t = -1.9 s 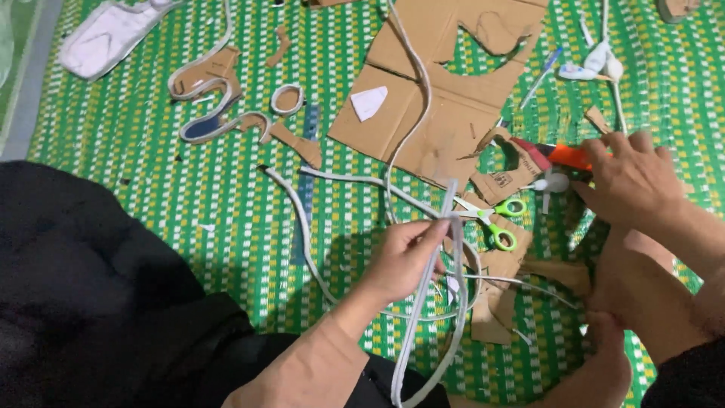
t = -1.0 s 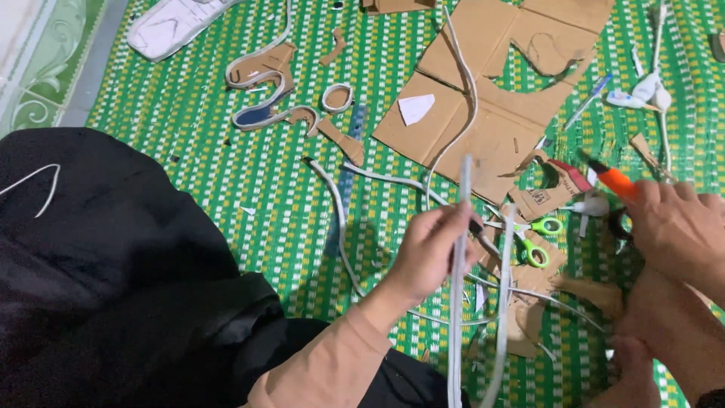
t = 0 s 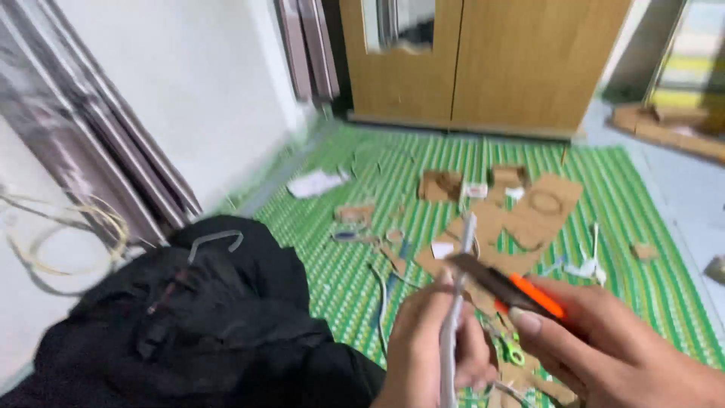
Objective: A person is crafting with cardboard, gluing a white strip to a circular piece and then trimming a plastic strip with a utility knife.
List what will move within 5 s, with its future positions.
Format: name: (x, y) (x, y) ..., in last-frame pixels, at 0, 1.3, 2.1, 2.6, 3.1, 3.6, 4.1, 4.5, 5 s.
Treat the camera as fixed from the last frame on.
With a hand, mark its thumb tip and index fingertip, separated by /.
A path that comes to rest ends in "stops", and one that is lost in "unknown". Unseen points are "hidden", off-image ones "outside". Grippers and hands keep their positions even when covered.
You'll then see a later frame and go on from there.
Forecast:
white plastic strip: (449, 340) (488, 403) outside outside outside outside outside outside outside
orange utility knife: (521, 294) (576, 311) (617, 288) (528, 259) (561, 297) (523, 322) (531, 322) (532, 313) (529, 326)
left hand: (444, 272)/(467, 310) (480, 328)/(495, 366) (496, 353)/(510, 388) (474, 328)/(491, 344) (451, 324)/(470, 353) (445, 313)/(487, 317) (459, 299)/(512, 296) (467, 293)/(516, 289) (467, 285)/(511, 311)
right hand: (524, 310)/(520, 327) (578, 320)/(578, 333) (612, 304)/(605, 324) (506, 291)/(502, 284) (553, 287)/(520, 285) (526, 336)/(507, 340) (526, 330)/(507, 356) (528, 321)/(511, 353) (530, 343)/(547, 374)

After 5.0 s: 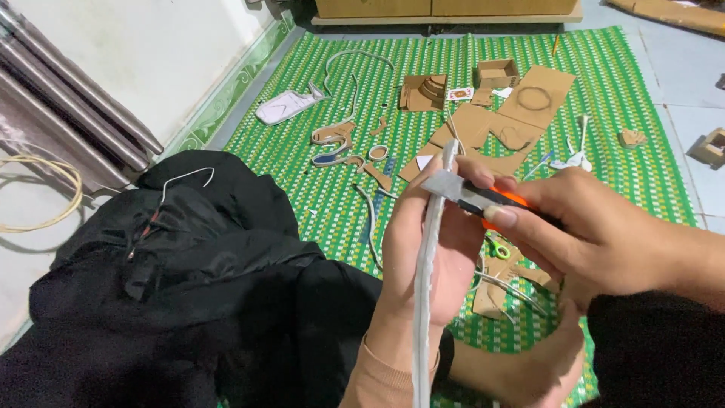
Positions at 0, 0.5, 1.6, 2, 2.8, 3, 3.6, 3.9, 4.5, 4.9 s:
white plastic strip: (423, 295) (426, 257) (429, 255) (426, 259) (427, 252) (429, 251) (429, 244) (428, 243) (430, 251) (433, 251)
orange utility knife: (498, 206) (480, 219) (488, 252) (493, 251) (484, 255) (482, 255) (478, 252) (475, 252) (484, 254) (486, 256)
left hand: (431, 163)/(479, 184) (429, 164)/(460, 179) (449, 185)/(450, 206) (450, 191)/(467, 204) (452, 189)/(453, 208) (452, 189)/(453, 208) (459, 184)/(449, 204) (459, 185)/(449, 205) (460, 188)/(459, 206) (458, 188)/(458, 207)
right hand: (499, 223)/(513, 252) (476, 228)/(477, 251) (485, 261)/(500, 284) (489, 261)/(508, 284) (479, 265)/(492, 281) (479, 265)/(489, 280) (477, 260)/(496, 286) (473, 260)/(494, 287) (483, 260)/(503, 291) (485, 261)/(506, 289)

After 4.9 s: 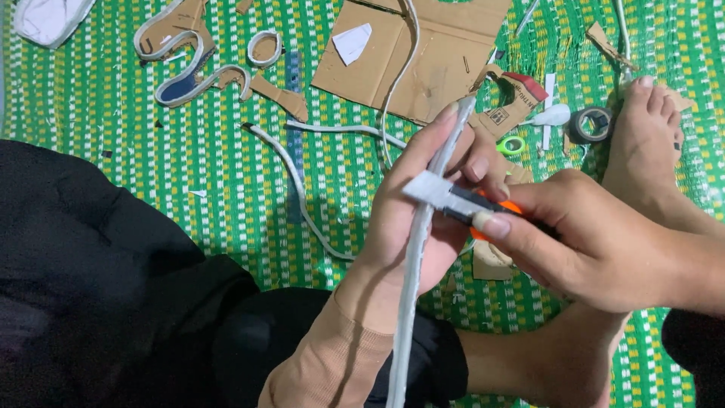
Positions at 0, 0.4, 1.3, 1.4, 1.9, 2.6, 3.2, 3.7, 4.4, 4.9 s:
white plastic strip: (410, 281) (415, 279) (404, 282) (402, 282) (411, 279) (409, 278) (446, 257) (435, 230) (408, 229) (405, 231)
orange utility knife: (489, 212) (484, 215) (479, 214) (478, 214) (477, 221) (474, 215) (498, 165) (524, 138) (481, 194) (468, 203)
left hand: (443, 118)/(445, 168) (435, 119)/(435, 174) (443, 122)/(429, 174) (444, 123)/(436, 172) (442, 119)/(443, 167) (436, 119)/(447, 144) (404, 122)/(451, 156) (447, 141)/(468, 167) (414, 118)/(456, 156) (416, 122)/(418, 168)
right hand: (491, 230)/(524, 265) (484, 238)/(513, 257) (477, 235)/(501, 254) (477, 237)/(503, 255) (475, 244)/(498, 255) (475, 234)/(498, 260) (467, 214)/(474, 232) (478, 184)/(491, 207) (475, 218)/(493, 241) (469, 222)/(489, 251)

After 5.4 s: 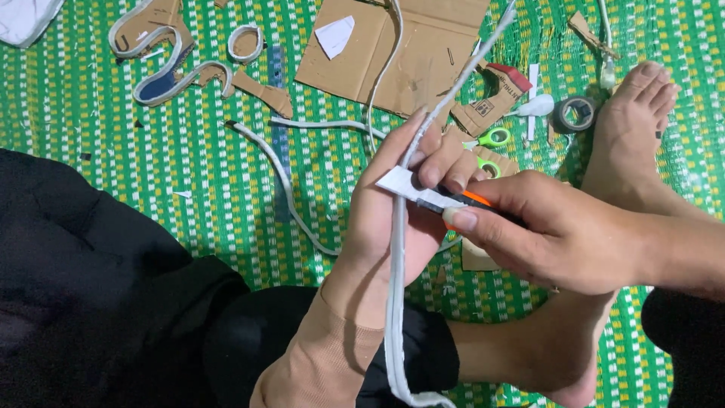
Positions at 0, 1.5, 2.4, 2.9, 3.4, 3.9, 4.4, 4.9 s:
white plastic strip: (398, 238) (418, 233) (417, 230) (419, 229) (427, 227) (405, 263) hidden hidden
orange utility knife: (459, 204) (497, 187) (495, 180) (485, 186) (486, 192) (454, 215) (547, 320) outside
left hand: (412, 116)/(415, 159) (419, 151)/(443, 149) (432, 128)/(483, 150) (431, 122)/(467, 164) (435, 116)/(462, 153) (402, 112)/(421, 165) unknown
right hand: (461, 222)/(490, 260) (490, 190)/(506, 245) (495, 194)/(529, 247) (491, 204)/(520, 243) (486, 201)/(523, 254) (467, 233)/(475, 245) (565, 361)/(580, 393) outside

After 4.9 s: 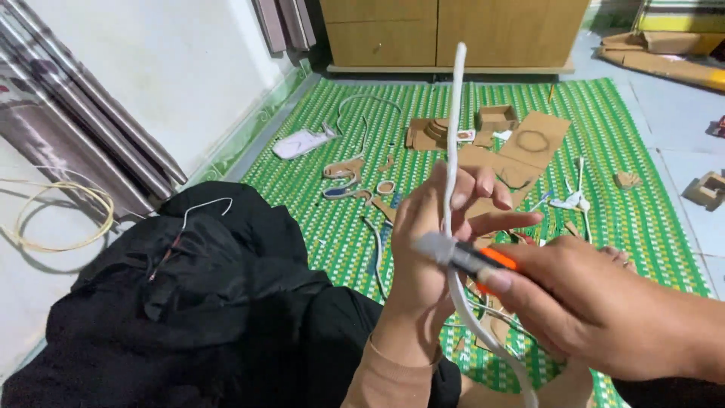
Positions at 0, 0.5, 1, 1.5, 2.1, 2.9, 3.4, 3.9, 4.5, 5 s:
white plastic strip: (451, 272) (462, 267) (460, 308) (466, 327) (458, 335) (449, 338) (451, 342) (472, 337) (463, 339) (467, 347)
orange utility knife: (485, 266) (498, 246) (479, 302) (473, 314) (468, 326) (464, 336) (465, 340) (480, 331) (477, 332) (475, 341)
left hand: (446, 170)/(463, 199) (456, 160)/(467, 201) (438, 214)/(459, 252) (437, 218)/(466, 255) (419, 235)/(450, 261) (439, 234)/(454, 266) (448, 237)/(458, 266) (457, 238)/(470, 261) (461, 239)/(469, 266) (472, 245)/(478, 267)
right hand: (494, 281)/(512, 322) (505, 258)/(513, 289) (486, 315)/(478, 335) (483, 327)/(461, 348) (471, 336)/(452, 359) (470, 331)/(453, 351) (468, 330)/(446, 352) (485, 317)/(468, 361) (483, 329)/(467, 356) (480, 333)/(462, 363)

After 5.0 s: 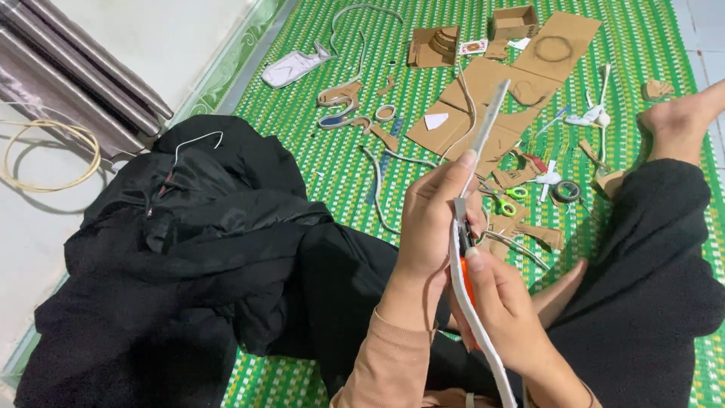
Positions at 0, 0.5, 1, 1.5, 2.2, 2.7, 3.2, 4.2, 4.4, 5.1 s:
white plastic strip: (457, 270) (448, 272) (452, 273) (437, 276) (460, 270) (449, 269) (452, 281) (446, 288) (452, 288) (473, 258)
orange utility knife: (467, 266) (462, 272) (465, 269) (455, 279) (478, 261) (477, 274) (465, 275) (460, 292) (460, 281) (498, 258)
left hand: (467, 163)/(472, 187) (456, 160)/(461, 194) (457, 161)/(464, 188) (455, 165)/(454, 203) (412, 161)/(443, 177) (441, 172)/(479, 201) (444, 177)/(464, 206) (466, 187)/(473, 212) (444, 175)/(457, 211) (465, 236)/(473, 232)
right hand: (473, 258)/(453, 287) (468, 263)/(445, 283) (470, 259)/(454, 284) (460, 268)/(446, 289) (469, 271)/(458, 281) (492, 257)/(462, 287) (470, 271)/(456, 303) (467, 283)/(453, 305) (468, 274)/(452, 305) (468, 277)/(473, 293)

